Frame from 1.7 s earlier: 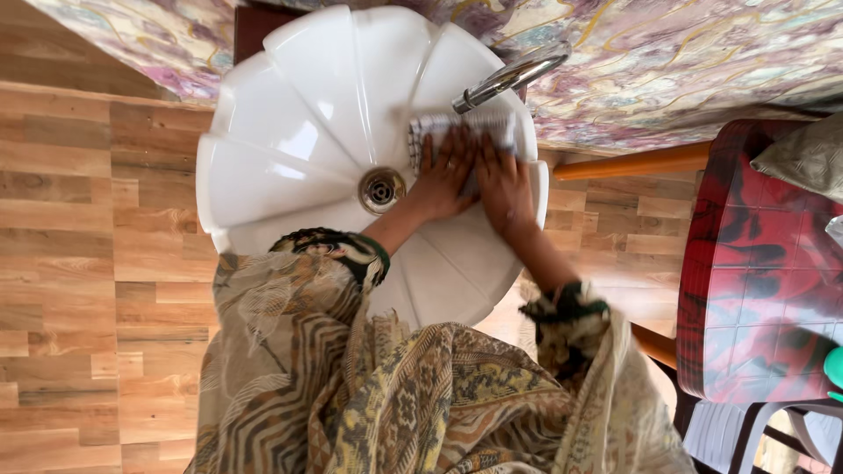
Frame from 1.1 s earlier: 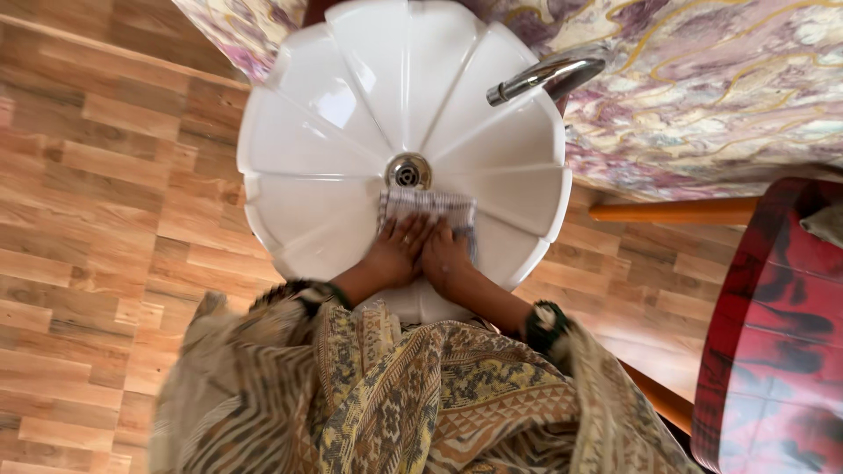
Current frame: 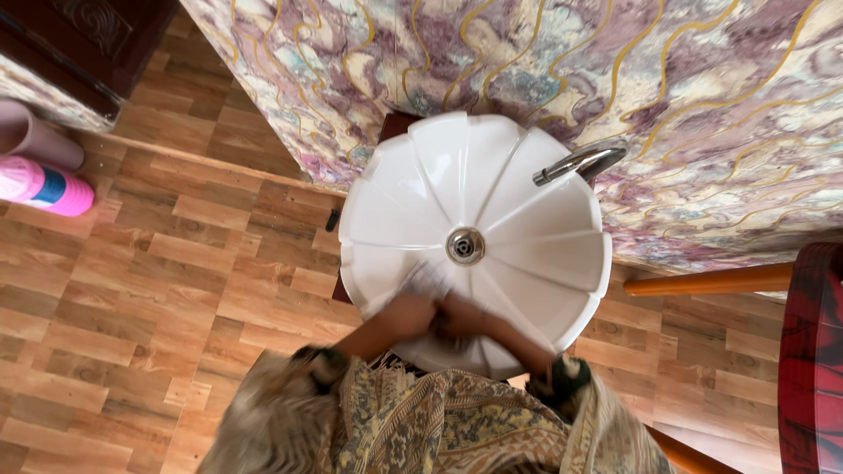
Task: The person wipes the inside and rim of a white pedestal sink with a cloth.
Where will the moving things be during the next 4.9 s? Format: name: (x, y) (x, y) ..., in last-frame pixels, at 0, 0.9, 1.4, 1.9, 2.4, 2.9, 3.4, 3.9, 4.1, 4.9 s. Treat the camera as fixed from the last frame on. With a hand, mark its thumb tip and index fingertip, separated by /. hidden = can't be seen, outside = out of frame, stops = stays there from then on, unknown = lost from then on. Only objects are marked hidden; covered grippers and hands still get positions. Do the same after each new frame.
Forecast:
white checked cloth: (432, 292) (405, 264) (442, 312) (466, 307) (469, 284) (454, 263) (459, 273) (416, 307) (425, 230) (467, 125)
left hand: (427, 319)/(424, 318) (398, 294)/(400, 287) (435, 340)/(429, 339) (456, 340)/(443, 334) (460, 325)/(451, 312) (463, 292)/(461, 273) (459, 293)/(459, 277) (413, 338)/(420, 318) (421, 254)/(423, 242) (461, 154)/(472, 119)
right hand: (437, 321)/(436, 293) (404, 296)/(410, 270) (452, 358)/(449, 333) (473, 340)/(468, 327) (468, 325)/(463, 312) (470, 287)/(468, 273) (465, 299)/(468, 282) (435, 341)/(427, 320) (434, 263)/(433, 245) (473, 145)/(478, 116)

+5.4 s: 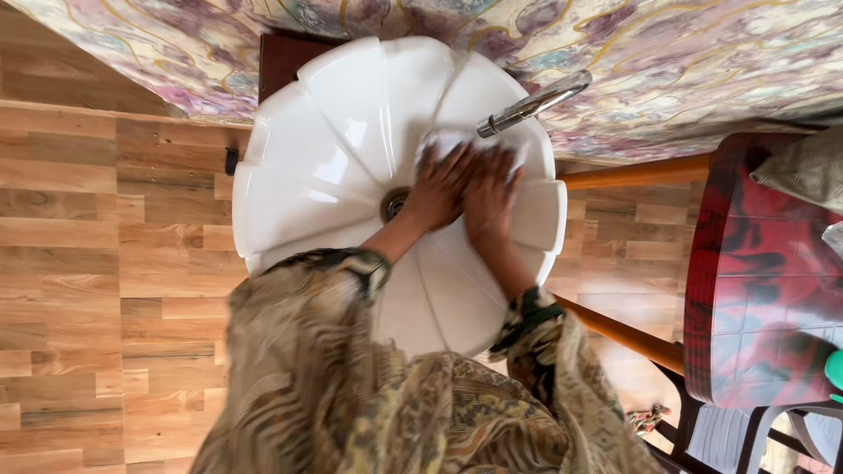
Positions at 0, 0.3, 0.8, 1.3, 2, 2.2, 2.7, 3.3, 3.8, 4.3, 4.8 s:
white checked cloth: (469, 159) (489, 136) (418, 214) (394, 234) (350, 260) (345, 194) (336, 182) (364, 126) (393, 216) (396, 232) (396, 233)
left hand: (467, 197)/(475, 157) (489, 168)/(497, 135) (422, 253)/(417, 218) (405, 266)/(401, 234) (370, 302)/(356, 270) (353, 234)/(342, 203) (337, 214)/(334, 183) (360, 153)/(365, 113) (400, 252)/(402, 214) (441, 266)/(416, 219) (441, 262)/(416, 217)
right hand: (479, 183)/(487, 152) (493, 163)/(505, 134) (434, 247)/(427, 212) (405, 260)/(403, 229) (368, 297)/(357, 259) (357, 240)/(348, 201) (344, 231)/(334, 189) (362, 165)/(372, 122) (404, 286)/(399, 233) (449, 397)/(434, 328) (478, 415)/(458, 341)

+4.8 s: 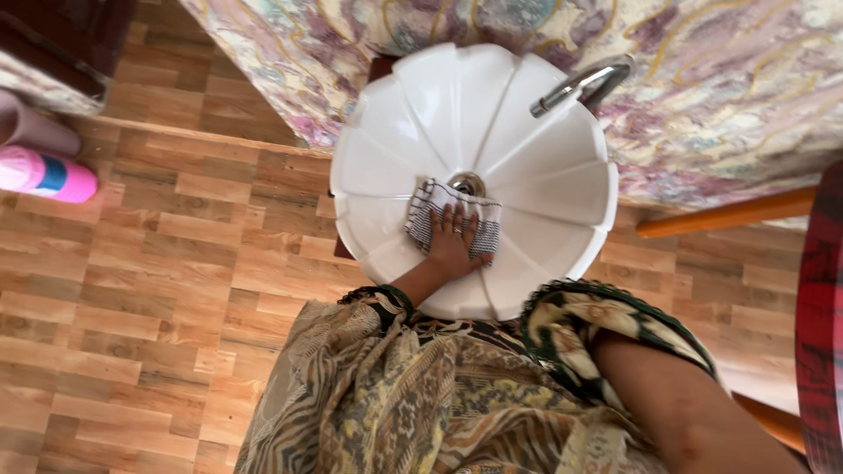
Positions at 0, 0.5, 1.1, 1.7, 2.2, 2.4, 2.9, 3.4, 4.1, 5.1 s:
white checked cloth: (453, 221) (459, 234) (456, 209) (464, 199) (428, 233) (454, 192) (484, 255) (511, 172) (475, 79) (449, 254)
left hand: (491, 255)/(474, 210) (494, 272)/(476, 226) (460, 250)/(459, 213) (464, 233)/(467, 205) (428, 259)/(428, 249) (447, 222)/(452, 202) (482, 289)/(490, 258) (505, 213)/(511, 180) (470, 118)/(473, 84) (444, 288)/(442, 276)
right hand: (502, 362)/(493, 290) (581, 358)/(570, 251) (455, 253)/(465, 218) (464, 236)/(471, 203) (440, 263)/(439, 234) (457, 225)/(459, 198) (501, 285)/(500, 268) (515, 197)/(517, 153) (483, 114)/(470, 70) (463, 284)/(453, 251)

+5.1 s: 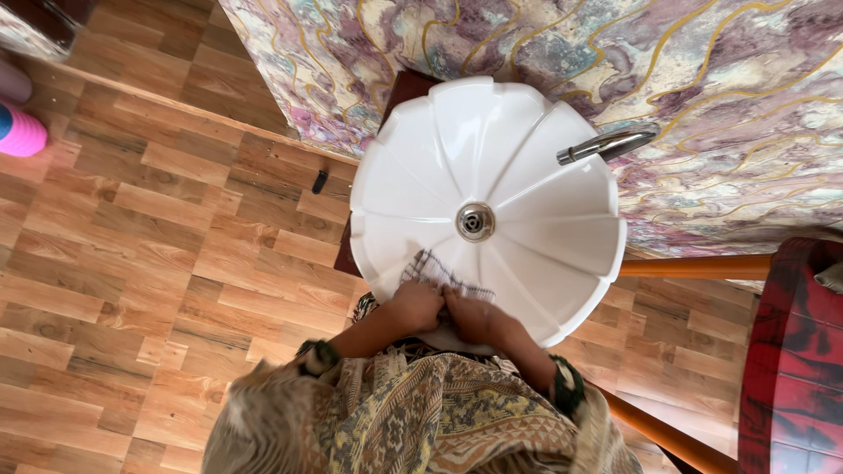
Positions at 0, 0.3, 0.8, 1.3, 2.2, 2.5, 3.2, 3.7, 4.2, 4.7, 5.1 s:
white checked cloth: (443, 286) (446, 266) (453, 243) (464, 264) (463, 275) (471, 250) (458, 205) (464, 224) (465, 248) (424, 183) (479, 133)
left hand: (436, 319)/(434, 307) (441, 296)/(442, 280) (444, 273)/(445, 257) (456, 299)/(464, 271) (451, 298)/(447, 297) (455, 280)/(461, 254) (449, 232)/(456, 206) (451, 257)/(453, 241) (454, 276)/(459, 250) (411, 213)/(423, 192) (480, 179)/(476, 144)
right hand: (456, 318)/(447, 284) (455, 293)/(448, 257) (461, 275)/(463, 246) (477, 299)/(473, 269) (468, 297)/(464, 281) (467, 277)/(471, 257) (459, 236)/(461, 204) (462, 252)/(465, 231) (460, 281)/(459, 254) (419, 224)/(429, 190) (478, 174)/(480, 143)

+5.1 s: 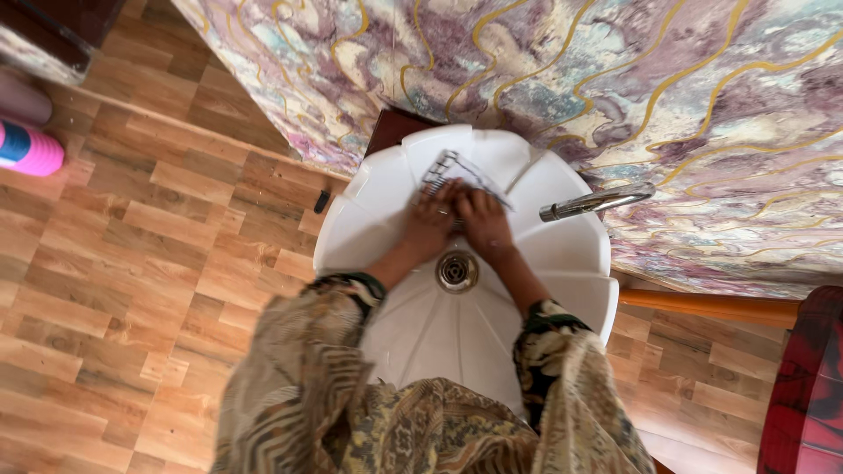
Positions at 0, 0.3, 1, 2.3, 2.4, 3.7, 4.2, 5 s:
white checked cloth: (461, 186) (510, 216) (473, 342) (432, 329) (443, 314) (432, 215) (477, 173) (511, 208)
left hand: (462, 231)/(459, 196) (509, 269)/(514, 223) (452, 393)/(470, 347) (432, 357)/(432, 343) (433, 341)/(433, 331) (421, 250)/(430, 223) (464, 207)/(473, 183) (489, 250)/(507, 226)
right hand: (459, 227)/(461, 197) (520, 249)/(515, 219) (449, 381)/(458, 352) (440, 351)/(434, 332) (442, 343)/(441, 322) (442, 236)/(436, 211) (478, 191)/(479, 164) (521, 243)/(524, 211)

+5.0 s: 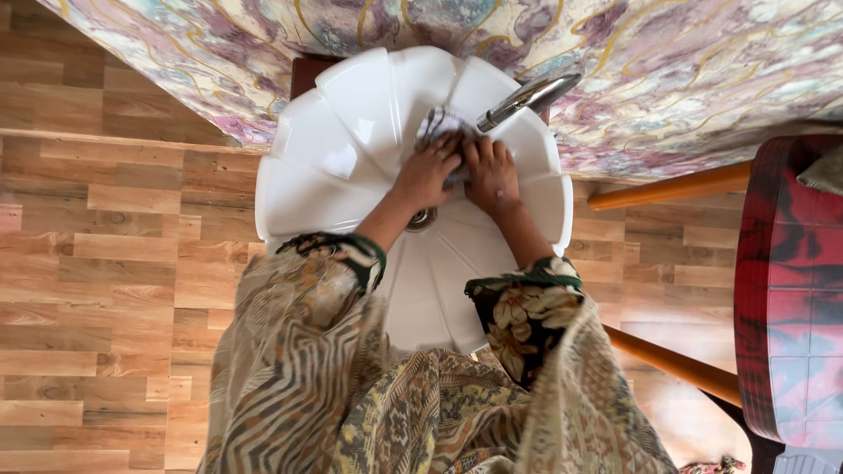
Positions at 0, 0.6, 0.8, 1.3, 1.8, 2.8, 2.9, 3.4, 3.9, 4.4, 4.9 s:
white checked cloth: (454, 141) (457, 217) (472, 247) (443, 307) (417, 294) (394, 247) (384, 273) (386, 229) (366, 181) (415, 95) (477, 144)
left hand: (445, 190)/(456, 161) (452, 262)/(451, 228) (468, 282)/(471, 257) (440, 346)/(441, 330) (411, 344)/(409, 324) (389, 286)/(386, 248) (382, 313)/(377, 286) (377, 265)/(379, 231) (366, 215)/(362, 176) (418, 146)/(414, 97) (470, 200)/(476, 161)
right hand: (474, 175)/(468, 140) (462, 240)/(455, 213) (480, 252)/(475, 233) (450, 348)/(451, 323) (422, 335)/(423, 299) (391, 314)/(395, 254) (392, 335)/(392, 279) (375, 286)/(386, 235) (377, 228)/(369, 187) (428, 133)/(429, 87) (477, 181)/(486, 138)

